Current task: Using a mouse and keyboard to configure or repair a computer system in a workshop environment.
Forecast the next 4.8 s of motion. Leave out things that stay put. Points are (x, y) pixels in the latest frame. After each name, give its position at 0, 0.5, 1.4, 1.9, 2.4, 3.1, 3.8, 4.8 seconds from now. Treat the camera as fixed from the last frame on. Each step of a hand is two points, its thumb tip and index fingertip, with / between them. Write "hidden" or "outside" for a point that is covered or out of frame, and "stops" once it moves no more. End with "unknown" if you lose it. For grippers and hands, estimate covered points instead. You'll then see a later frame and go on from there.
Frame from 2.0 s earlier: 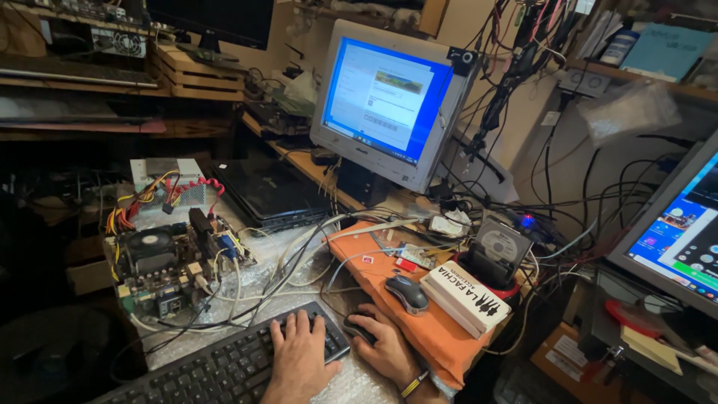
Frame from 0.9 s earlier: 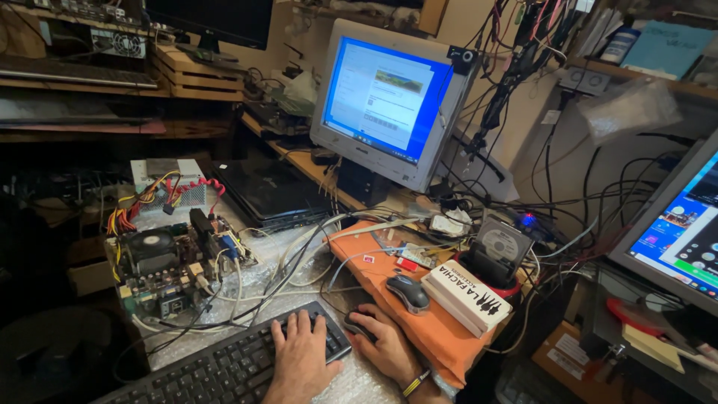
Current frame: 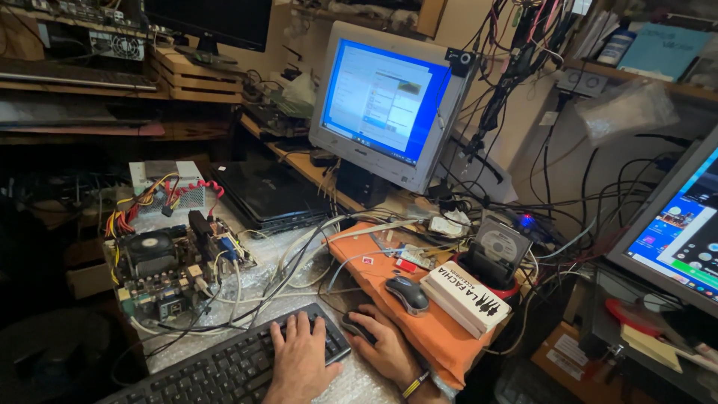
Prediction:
black wired computer mouse: (359, 329) (358, 329) (366, 327) (375, 329) (374, 328) (364, 328) stops
left hand: (342, 369)/(319, 320) (342, 370)/(319, 320) (327, 338)/(312, 318) unknown
right hand: (351, 337)/(348, 316) (352, 337)/(349, 316) (354, 338)/(354, 315) (370, 339)/(369, 313) (369, 340)/(368, 313) (354, 336)/(358, 311) stops

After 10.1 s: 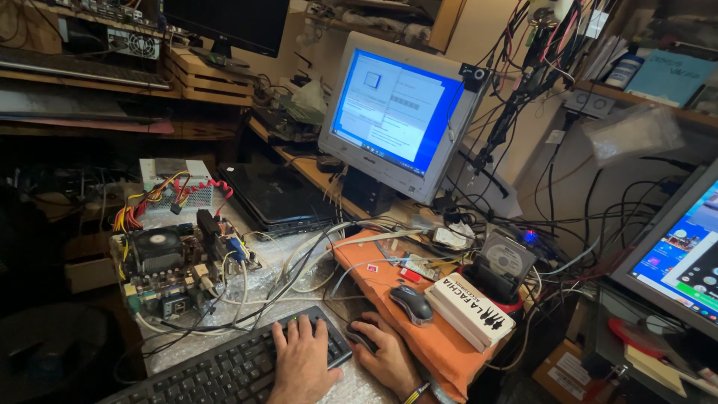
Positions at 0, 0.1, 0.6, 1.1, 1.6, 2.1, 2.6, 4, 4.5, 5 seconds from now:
left hand: (342, 374)/(320, 323) (342, 375)/(319, 325) (342, 375)/(319, 324) (342, 375)/(319, 323) (342, 375)/(319, 324) (343, 375)/(319, 323) (341, 374)/(319, 323) (306, 307)/(301, 311) (336, 385)/(318, 333) (336, 380)/(319, 335)

